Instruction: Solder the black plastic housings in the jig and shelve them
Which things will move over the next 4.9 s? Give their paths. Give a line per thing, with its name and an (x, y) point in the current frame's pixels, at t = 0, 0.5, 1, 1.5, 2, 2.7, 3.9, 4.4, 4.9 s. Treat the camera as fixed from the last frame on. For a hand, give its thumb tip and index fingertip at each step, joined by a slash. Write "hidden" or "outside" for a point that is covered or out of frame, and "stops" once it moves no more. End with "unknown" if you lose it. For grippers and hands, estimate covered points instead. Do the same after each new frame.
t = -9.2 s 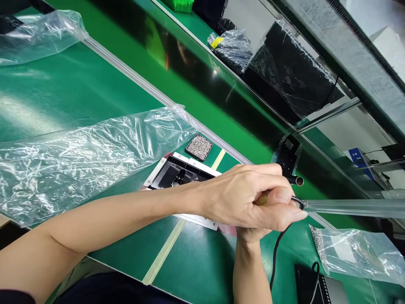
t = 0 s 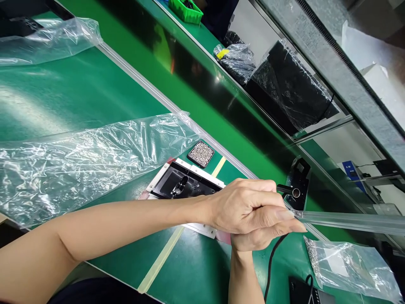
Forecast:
corded soldering iron with yellow-wrapped handle: (270, 212) (259, 214) (256, 215) stops
left hand: (290, 218)/(276, 223) (258, 182)/(261, 181) (195, 182)/(194, 182) (192, 186)/(191, 187) stops
right hand: (291, 215)/(255, 220) (313, 231)/(252, 215) (317, 232)/(252, 215) (317, 237)/(250, 216) (316, 236)/(248, 217) (318, 239)/(249, 218) (317, 239)/(251, 218) (315, 236)/(250, 218) (318, 238)/(250, 217)

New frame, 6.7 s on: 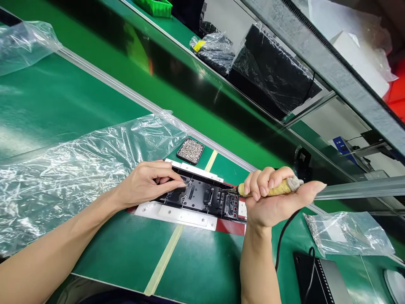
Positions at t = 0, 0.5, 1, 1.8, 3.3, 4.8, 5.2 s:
corded soldering iron with yellow-wrapped handle: (273, 188) (258, 181) (251, 181) (249, 177) (253, 174) stops
left hand: (181, 184)/(182, 184) (182, 183)/(183, 183) (181, 183)/(182, 184) (249, 159)/(249, 153) (282, 166)/(255, 179) (277, 172)/(283, 173) (282, 169)/(283, 173)
right hand: (335, 189)/(272, 189) (306, 177)/(254, 183) (289, 170)/(246, 182) (281, 165)/(243, 179) (286, 167)/(256, 178) (294, 158)/(251, 168) (291, 158)/(257, 179)

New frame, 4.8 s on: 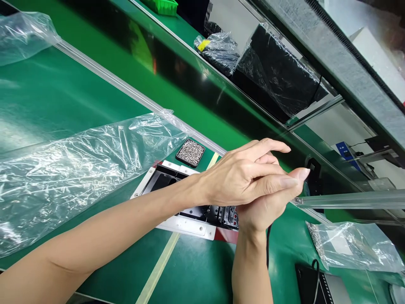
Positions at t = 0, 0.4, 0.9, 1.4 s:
left hand: (287, 184)/(292, 184) (293, 182)/(292, 185) (297, 180)/(287, 195) (298, 192)/(295, 192)
right hand: (306, 168)/(257, 177) (303, 169)/(262, 190) (305, 173)/(274, 186) (304, 175)/(274, 190)

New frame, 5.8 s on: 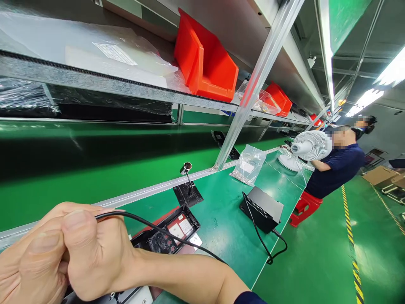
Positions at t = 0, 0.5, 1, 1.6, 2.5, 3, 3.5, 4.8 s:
corded soldering iron with yellow-wrapped handle: hidden hidden (88, 242) (72, 244) (73, 242) (76, 240) (74, 240) (68, 241)

